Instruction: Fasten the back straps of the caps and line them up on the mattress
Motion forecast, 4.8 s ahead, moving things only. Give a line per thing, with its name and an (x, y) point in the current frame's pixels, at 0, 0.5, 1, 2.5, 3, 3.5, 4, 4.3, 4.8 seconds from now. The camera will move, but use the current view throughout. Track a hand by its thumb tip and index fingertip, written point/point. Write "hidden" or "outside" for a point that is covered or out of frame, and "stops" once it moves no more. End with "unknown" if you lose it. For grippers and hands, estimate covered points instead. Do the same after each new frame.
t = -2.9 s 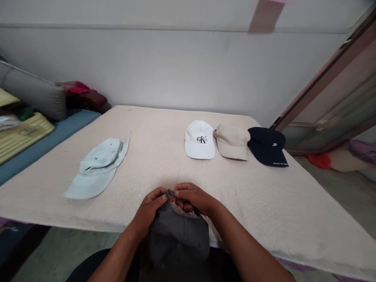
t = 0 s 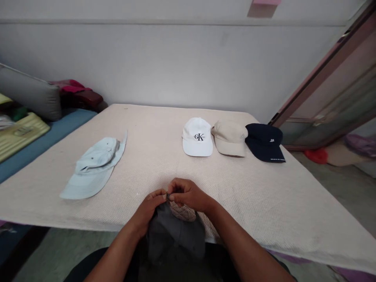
left hand: (168, 198)/(170, 196) (169, 197)/(169, 199) (171, 198)/(171, 200) (173, 198)/(171, 200) (175, 203)/(174, 203) (174, 201)/(173, 200) (173, 199)/(171, 200) (173, 198)/(172, 198) (175, 199)/(173, 201)
right hand: (172, 198)/(170, 195) (175, 190)/(175, 191) (178, 184)/(181, 185) (175, 198)/(179, 198) (177, 200)/(180, 200) (174, 198)/(178, 197) (177, 195)/(177, 195) (180, 187)/(181, 188) (181, 187)/(183, 186)

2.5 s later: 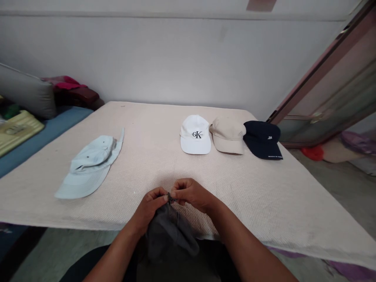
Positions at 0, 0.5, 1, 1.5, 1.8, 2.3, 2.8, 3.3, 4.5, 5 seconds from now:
left hand: (170, 196)/(168, 199) (172, 201)/(171, 201) (171, 199)/(170, 198) (170, 198)/(168, 198) (170, 196)/(169, 196) (172, 198)/(170, 199) (172, 201)/(170, 200) (172, 201)/(170, 198) (176, 204)/(175, 201) (176, 205)/(170, 202)
right hand: (172, 196)/(176, 196) (174, 198)/(177, 198) (171, 196)/(175, 195) (174, 193)/(174, 194) (176, 185)/(178, 186) (178, 185)/(180, 185) (180, 186)/(181, 184) (177, 196)/(176, 195) (180, 201)/(176, 200) (180, 203)/(176, 200)

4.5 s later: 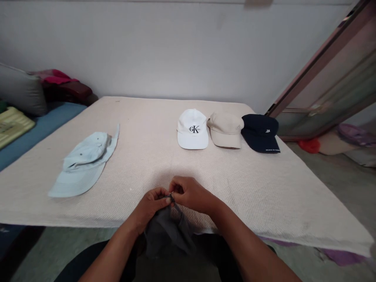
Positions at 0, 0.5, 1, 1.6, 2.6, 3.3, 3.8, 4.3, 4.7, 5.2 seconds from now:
gray cap with lettering: (167, 233) (167, 234) (168, 234) (171, 233) (171, 234) (172, 234) (173, 233) (174, 233) (175, 229) (205, 233)
left hand: (172, 200)/(171, 197) (171, 201)/(166, 198) (172, 202)/(172, 200) (174, 201)/(171, 200) (174, 201)/(173, 200) (171, 197)/(172, 199) (169, 194)/(170, 195) (175, 194)/(178, 200) (164, 179)/(164, 185) (203, 213)/(215, 205)
right hand: (176, 197)/(172, 195) (176, 199)/(171, 196) (176, 198)/(171, 197) (178, 201)/(172, 197) (177, 204)/(174, 198) (177, 203)/(173, 195) (179, 202)/(175, 195) (182, 202)/(178, 195) (188, 205)/(184, 203) (230, 180)/(224, 180)

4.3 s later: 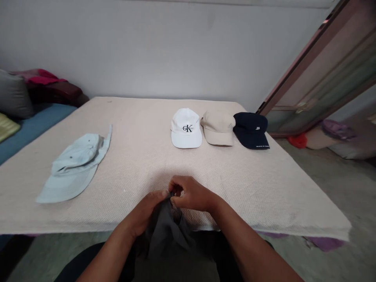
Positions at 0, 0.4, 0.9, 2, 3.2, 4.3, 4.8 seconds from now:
gray cap with lettering: (169, 232) (168, 227) (195, 228) (197, 185) hidden (286, 183) (286, 183)
left hand: (168, 193)/(172, 199) (157, 179)/(157, 184) (194, 210)/(207, 201) (172, 157)/(180, 149) (224, 180)/(229, 180) (214, 181)/(218, 181) (132, 181)/(129, 178)
right hand: (175, 200)/(172, 194) (181, 203)/(177, 202) (220, 177)/(215, 177) (262, 195)/(249, 185) unknown

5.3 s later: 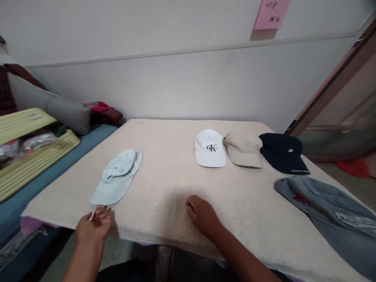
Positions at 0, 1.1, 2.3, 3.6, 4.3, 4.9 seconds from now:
light blue cap: (117, 175) (193, 190) (202, 248) (202, 259) (202, 263) (203, 265)
right hand: (191, 207)/(188, 208) (215, 183)/(202, 184) (225, 211)/(216, 206) (214, 204)/(214, 214) (211, 219)/(213, 229) (209, 220)/(211, 225)

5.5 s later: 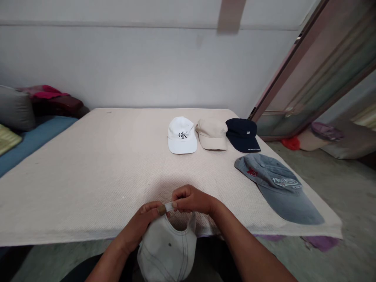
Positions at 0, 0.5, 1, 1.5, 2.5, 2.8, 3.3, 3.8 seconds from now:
left hand: (164, 209)/(163, 214) (164, 207)/(164, 213) (163, 207)/(162, 213) (164, 208)/(166, 209) (165, 208)/(166, 212) (167, 208)/(171, 207) (166, 208)/(167, 209) (165, 208)/(165, 208)
right hand: (175, 208)/(176, 210) (173, 208)/(175, 210) (172, 204)/(175, 206) (172, 206)/(175, 207) (169, 209)/(170, 209) (164, 200)/(161, 204) (170, 208)/(174, 211) (172, 209)/(175, 211)

